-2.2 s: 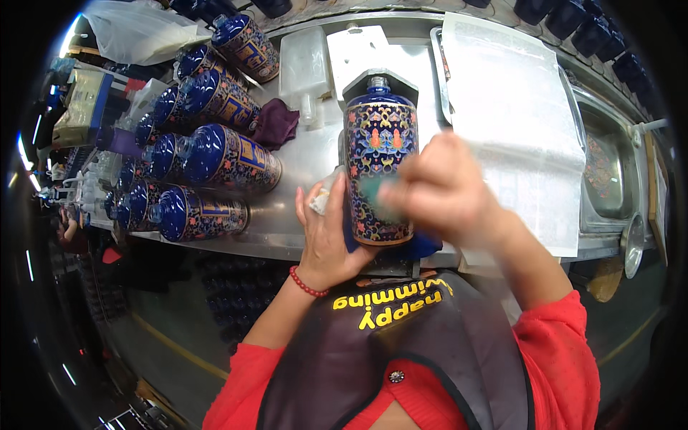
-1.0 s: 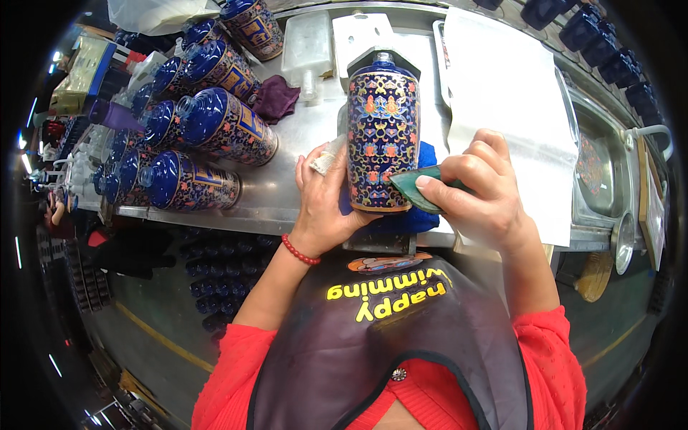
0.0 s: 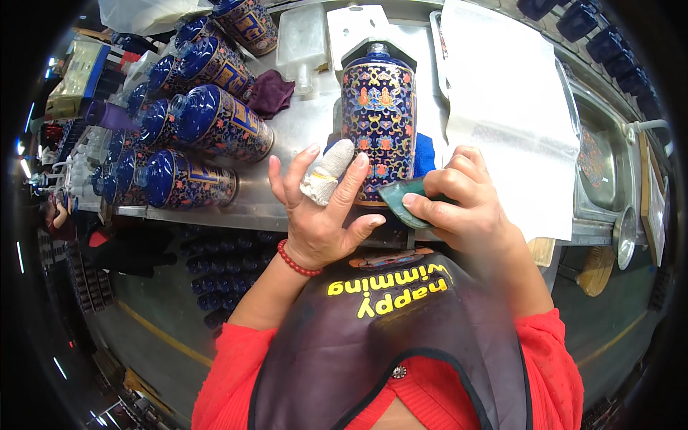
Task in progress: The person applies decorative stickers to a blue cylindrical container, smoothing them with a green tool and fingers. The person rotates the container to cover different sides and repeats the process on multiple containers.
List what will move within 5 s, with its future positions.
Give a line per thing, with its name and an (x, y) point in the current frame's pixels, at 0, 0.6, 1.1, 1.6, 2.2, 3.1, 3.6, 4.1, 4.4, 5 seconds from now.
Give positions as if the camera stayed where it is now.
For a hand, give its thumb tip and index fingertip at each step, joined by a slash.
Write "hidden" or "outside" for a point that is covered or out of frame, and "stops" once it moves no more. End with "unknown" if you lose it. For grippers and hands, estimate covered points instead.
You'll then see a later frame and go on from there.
green scraper tool: (409, 201) (436, 170) (434, 168) (433, 169) (433, 168) (433, 170) (432, 170) (437, 167) (433, 129) (442, 130)
left hand: (387, 222)/(364, 162) (409, 230)/(393, 171) (394, 226)/(363, 162) (407, 227)/(365, 149) (409, 221)/(377, 146) (366, 144)/(354, 135) (369, 143)/(354, 132) (362, 142)/(355, 127) (357, 146)/(353, 129) (367, 172)/(375, 142)
right hand: (427, 213)/(413, 197) (432, 168)/(435, 159) (429, 166)/(432, 159) (428, 167)/(432, 161) (427, 167)/(431, 159) (427, 172)/(431, 165) (426, 170)/(430, 163) (432, 168)/(436, 151) (427, 138)/(424, 110) (432, 136)/(430, 107)

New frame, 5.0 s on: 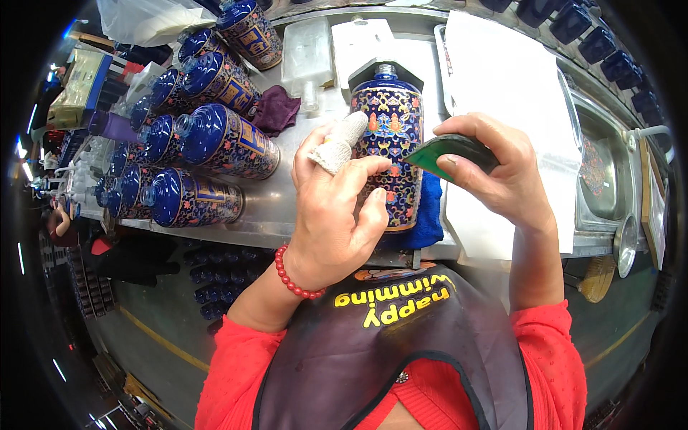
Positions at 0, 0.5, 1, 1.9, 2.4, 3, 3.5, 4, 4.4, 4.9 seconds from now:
green scraper tool: (449, 156) (453, 160) (454, 163) (453, 166) (430, 189) (414, 197) (412, 196) (418, 193) (430, 193) (433, 193)
left hand: (375, 196)/(384, 166) (376, 190)/(378, 164) (377, 196)/(385, 164) (368, 181)/(378, 161) (366, 200)/(386, 179) (368, 200)/(382, 180) (367, 200)/(378, 179) (370, 185)/(367, 163) (375, 171)/(365, 133) (373, 169)/(362, 131)
right hand: (440, 161)/(439, 132) (444, 166)/(445, 136) (445, 171)/(446, 141) (450, 174)/(454, 149) (435, 202)/(430, 174) (421, 219)/(413, 196) (419, 218)/(410, 196) (424, 212)/(414, 190) (436, 197)/(432, 177) (438, 200)/(437, 178)

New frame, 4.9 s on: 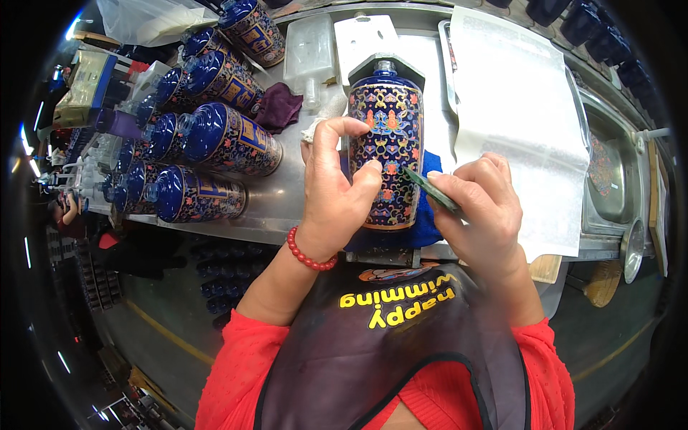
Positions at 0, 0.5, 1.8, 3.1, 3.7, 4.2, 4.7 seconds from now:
green scraper tool: (432, 191) (431, 191) (411, 194) (421, 190) stops
right hand: (438, 199)/(435, 177) (438, 195)/(437, 179) (421, 212)/(412, 192) (428, 210)/(422, 187) (431, 208)/(425, 186) stops

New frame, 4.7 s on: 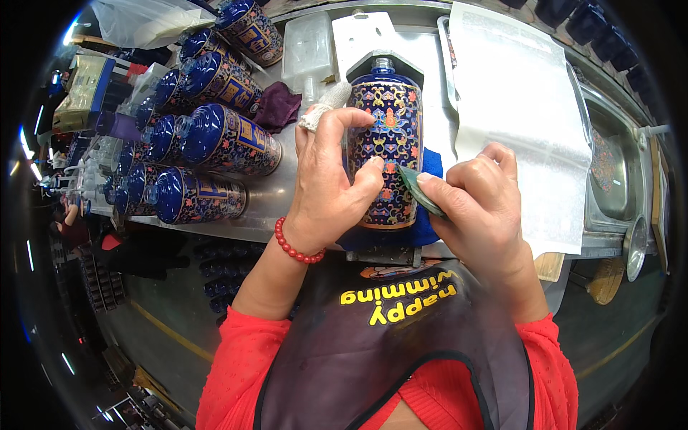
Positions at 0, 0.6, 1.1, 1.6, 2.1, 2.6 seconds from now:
green scraper tool: (423, 190) (423, 190) (434, 180) (431, 178) (436, 176) (438, 176)
left hand: (367, 161)/(364, 119) (377, 162)/(363, 118) (369, 163)/(357, 125) (361, 167)/(351, 134) (390, 176)/(356, 127) (377, 165)/(352, 119)
right hand: (431, 206)/(427, 183) (432, 205)/(426, 181) (432, 191)/(433, 169) (430, 177)/(430, 163) (435, 173)/(434, 159) (439, 177)/(436, 158)

